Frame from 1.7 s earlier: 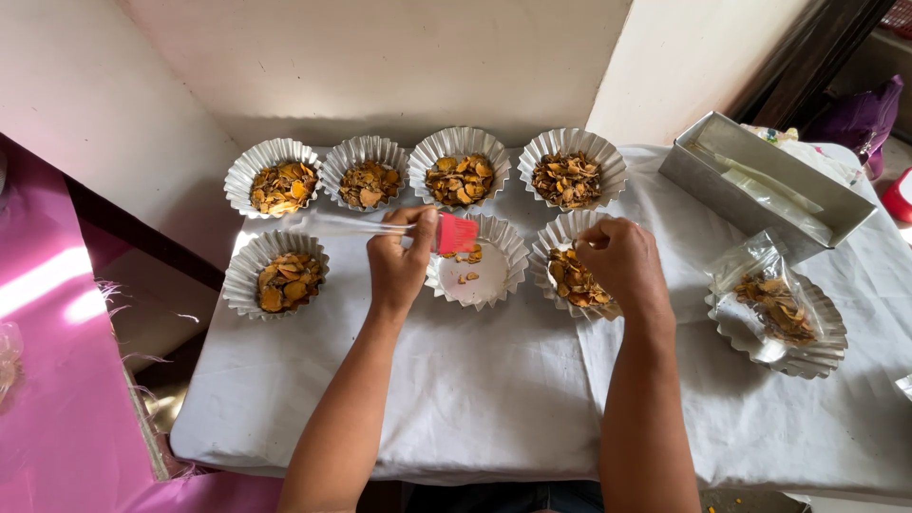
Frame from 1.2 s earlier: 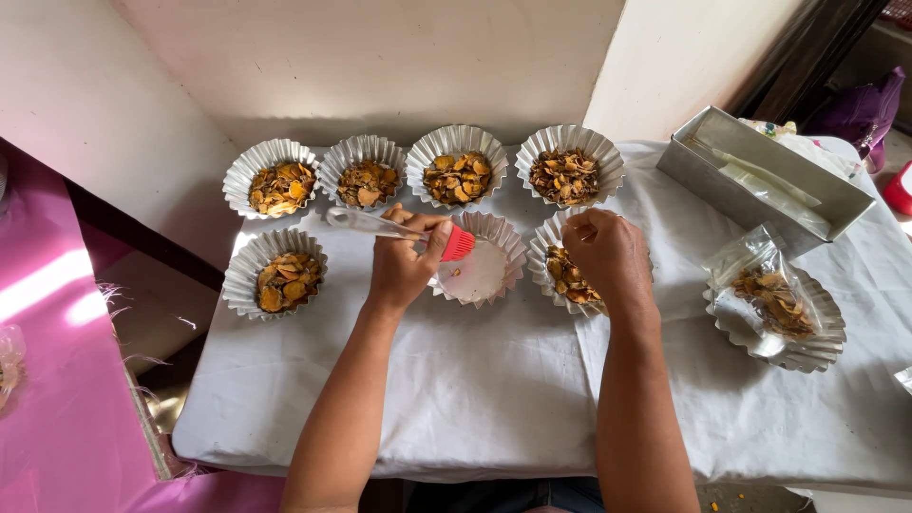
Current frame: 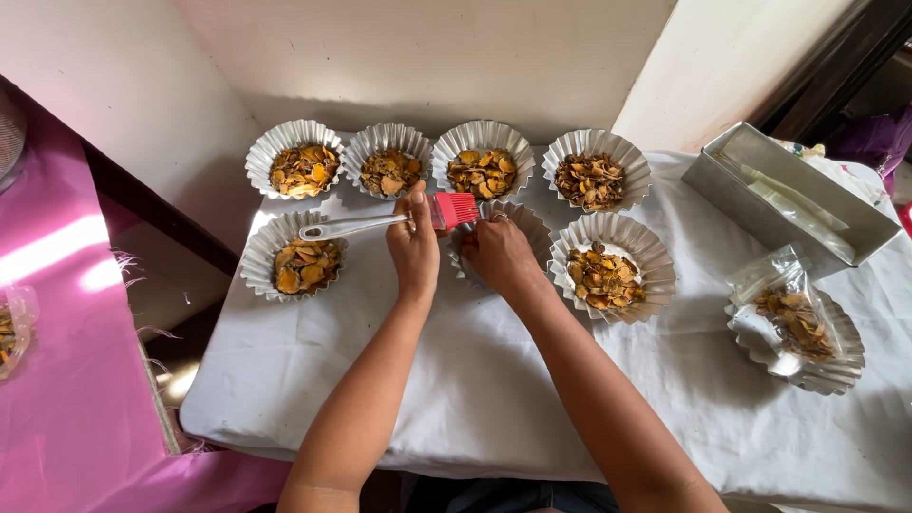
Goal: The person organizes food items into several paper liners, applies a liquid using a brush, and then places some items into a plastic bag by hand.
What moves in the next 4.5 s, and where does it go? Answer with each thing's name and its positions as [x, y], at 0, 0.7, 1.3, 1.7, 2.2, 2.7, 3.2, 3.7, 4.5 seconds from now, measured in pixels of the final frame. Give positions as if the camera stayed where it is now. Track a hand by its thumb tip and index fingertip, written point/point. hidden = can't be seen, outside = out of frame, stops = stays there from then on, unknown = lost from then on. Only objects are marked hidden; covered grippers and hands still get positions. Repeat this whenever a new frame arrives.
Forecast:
red silicone brush with clear handle: [396, 219] [377, 219] [421, 235] [425, 227] [430, 225] [402, 223] [393, 222] [389, 221] [417, 229]
small dried orange slice: hidden [510, 220] [517, 231] [586, 212] hidden hidden hidden hidden hidden
small dried orange slice: hidden [480, 255] [480, 255] [480, 255] [480, 255] [480, 255] [465, 244] [485, 236] [526, 220]
left hand: [418, 196]/[422, 184] [397, 191]/[408, 181] [469, 221]/[479, 214] [469, 215]/[474, 211] [473, 220]/[474, 222] [434, 201]/[434, 179] [410, 198]/[410, 185] [407, 196]/[407, 183] [447, 205]/[465, 204]
right hand: [468, 249]/[481, 244] [505, 230]/[507, 220] [513, 231]/[511, 223] [580, 221]/[579, 212] [614, 251]/[619, 240] [486, 250]/[489, 233] [464, 251]/[473, 251] [465, 246]/[473, 243] [522, 222]/[515, 221]

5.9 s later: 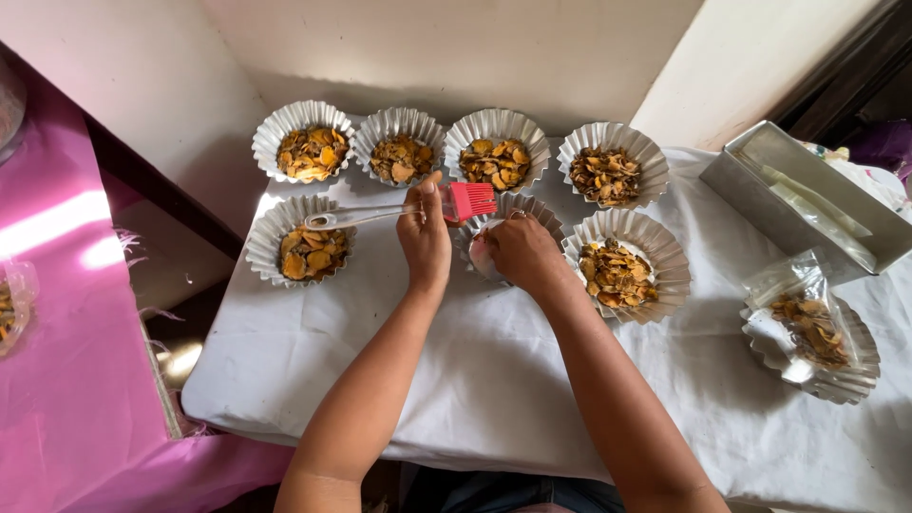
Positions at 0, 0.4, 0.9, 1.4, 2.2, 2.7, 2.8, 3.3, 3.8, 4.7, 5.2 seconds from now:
red silicone brush with clear handle: [405, 209] [403, 209] [404, 209] [390, 209] [404, 213] [332, 205] [321, 197] [298, 209] [308, 208] stops
nearly empty fluted metal tin: [512, 237] [512, 237] [512, 237] [512, 237] [512, 237] [512, 237] [512, 237] [512, 237] [512, 237] [482, 242] [520, 265]
fluted metal tin of dried slices: [626, 265] [626, 265] [626, 265] [626, 265] [626, 265] [626, 265] [626, 265] [626, 265] [626, 265] [589, 269] [563, 267]
left hand: [424, 187]/[438, 178] [423, 183]/[436, 174] [423, 183]/[434, 178] [408, 184]/[420, 176] [435, 189]/[449, 183] [350, 159]/[329, 132] [337, 150]/[313, 117] [286, 181]/[319, 171] [296, 185]/[327, 170] [453, 290]/[452, 287] [478, 318]/[491, 309]
right hand: [494, 246]/[490, 245] [486, 247]/[482, 235] [473, 242]/[479, 242] [510, 219]/[511, 210] [639, 244]/[638, 242] [646, 227]/[645, 218] [645, 226]/[646, 217] [630, 223]/[633, 211] [636, 217]/[637, 208] [629, 238]/[646, 225] [745, 261]/[758, 236]

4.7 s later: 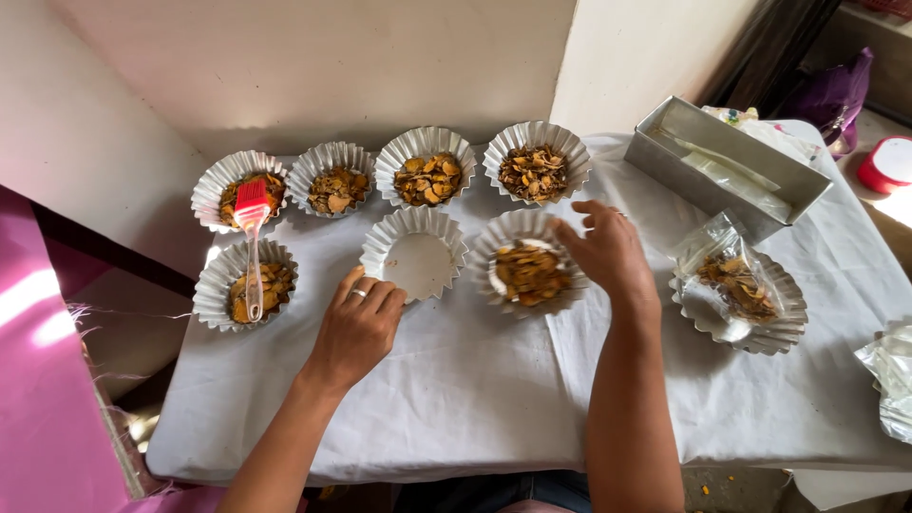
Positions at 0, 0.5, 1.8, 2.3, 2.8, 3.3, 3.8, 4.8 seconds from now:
nearly empty fluted metal tin: [413, 255] [440, 273] [691, 387] [702, 373] stops
fluted metal tin of dried slices: [529, 264] [506, 266] [506, 266] [506, 266] [496, 264] [440, 259] stops
fluted metal tin with a filled plastic bag: [740, 299] [740, 299] [804, 308] [786, 310] stops
small clear plastic bag: hidden hidden hidden hidden [742, 139] [493, 239] [462, 245] [465, 246]
left hand: [401, 305]/[399, 302] [418, 329]/[428, 318] [661, 407]/[654, 419] [607, 374]/[594, 342] [502, 327]/[476, 295] [429, 255]/[427, 250] [459, 257]/[463, 273] [470, 280]/[461, 265]
right hand: [556, 228]/[574, 212] [646, 233]/[657, 208] [804, 376]/[796, 345] [818, 265]/[813, 241] [777, 130]/[781, 151] [545, 257]/[528, 243] [460, 292]/[486, 187] [471, 272]/[467, 209]

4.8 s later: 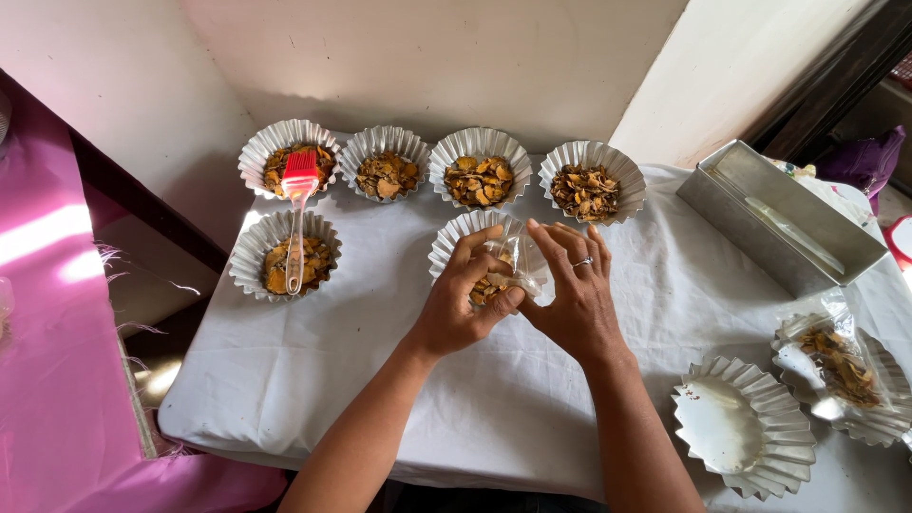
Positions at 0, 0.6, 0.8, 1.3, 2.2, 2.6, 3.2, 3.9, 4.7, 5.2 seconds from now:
small clear plastic bag: [519, 259] [521, 262] [519, 262] [558, 242] [544, 248] [544, 249] [529, 256] [528, 255] [555, 244] [547, 244]
handful of dried orange slices: hidden hidden hidden hidden hidden [483, 272] [492, 241] [526, 266] hidden hidden
left hand: [523, 295]/[513, 278] [517, 279]/[527, 265] [523, 299]/[525, 256] [484, 251]/[479, 236] [504, 292]/[481, 256] [489, 280]/[482, 261] [511, 247]/[510, 212] [507, 237]/[512, 229] [475, 281]/[457, 268] [479, 279]/[470, 269]
right hand: [514, 285]/[529, 223] [505, 293]/[525, 222] [508, 291]/[525, 225] [542, 274]/[567, 209] [541, 276]/[552, 212] [540, 276]/[551, 214] [518, 289]/[536, 217] [504, 287]/[543, 218] [522, 261]/[581, 204] [519, 265]/[570, 204]

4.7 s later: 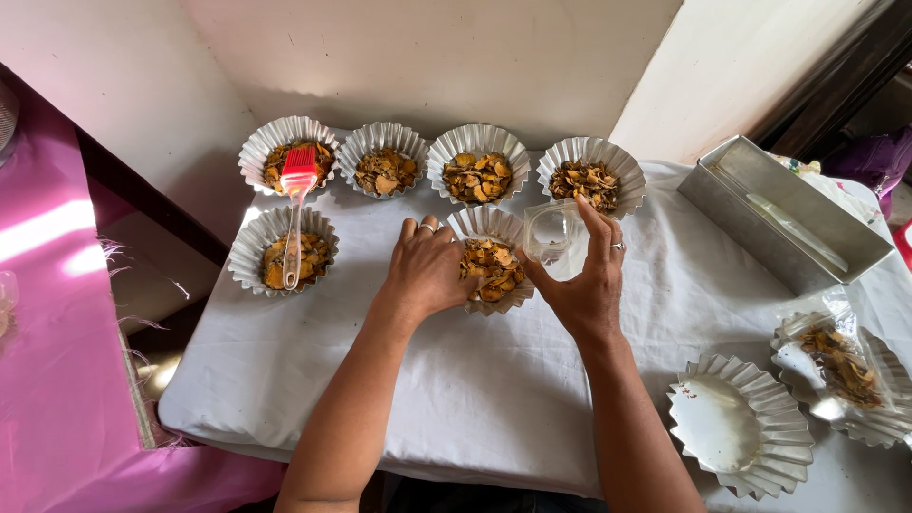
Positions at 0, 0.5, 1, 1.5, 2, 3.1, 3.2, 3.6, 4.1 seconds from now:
small clear plastic bag: [553, 238] [546, 238] [533, 244] [526, 248] [524, 247] [526, 222] [525, 207] [525, 204] [519, 213]
handful of dried orange slices: hidden hidden [473, 215] [499, 231] [524, 256] hidden hidden hidden hidden
left hand: [474, 276]/[456, 262] [478, 274]/[469, 264] [484, 220]/[467, 220] [514, 236]/[508, 218] [498, 232]/[505, 206] [500, 244]/[508, 241] [489, 231]/[497, 222] [486, 225]/[495, 214] [476, 218]/[486, 222]
right hand: [520, 255]/[580, 197] [518, 260]/[569, 198] [526, 270]/[547, 207] [504, 277]/[540, 211] [506, 276]/[544, 210] [509, 267]/[575, 187] [565, 228]/[616, 187] [577, 223]/[571, 213] [570, 228]/[567, 236]

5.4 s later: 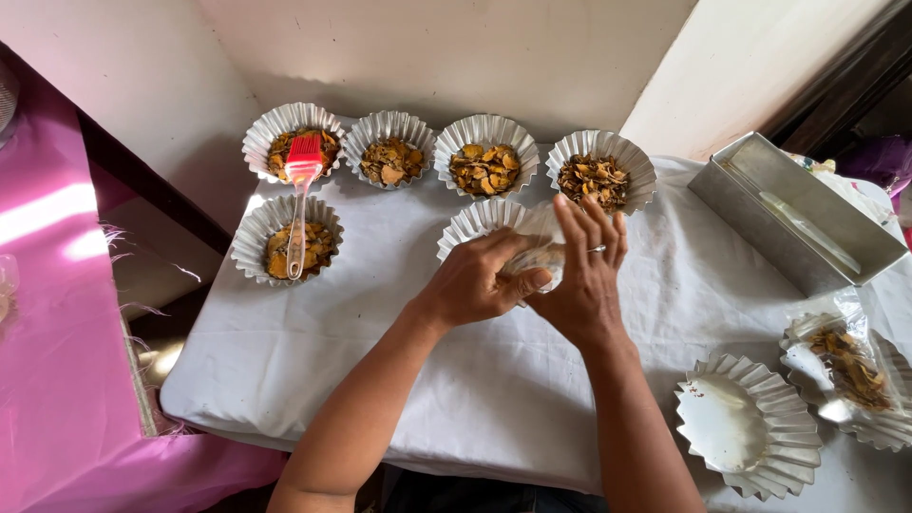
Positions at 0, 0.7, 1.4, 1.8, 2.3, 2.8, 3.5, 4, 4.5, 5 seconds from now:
small clear plastic bag: [542, 245] [573, 236] [557, 240] [551, 241] [544, 245] [538, 249] [533, 245] [540, 244] [540, 243] [565, 232]
handful of dried orange slices: hidden hidden hidden [496, 264] [492, 236] [501, 235] [520, 244] hidden hidden hidden
left hand: [554, 279]/[548, 239] [512, 279]/[516, 238] [494, 279]/[487, 246] [505, 282]/[488, 261] [500, 248]/[487, 233] [512, 251]/[499, 235] [526, 247]/[512, 214] [509, 257]/[522, 244] [498, 275]/[537, 247] [518, 291]/[528, 256]
right hand: [527, 276]/[562, 199] [553, 259]/[582, 198] [541, 268]/[568, 203] [541, 271]/[562, 205] [539, 276]/[551, 208] [531, 281]/[540, 212] [524, 279]/[542, 210] [530, 268]/[559, 203] [522, 270]/[552, 206] [548, 254]/[586, 198]

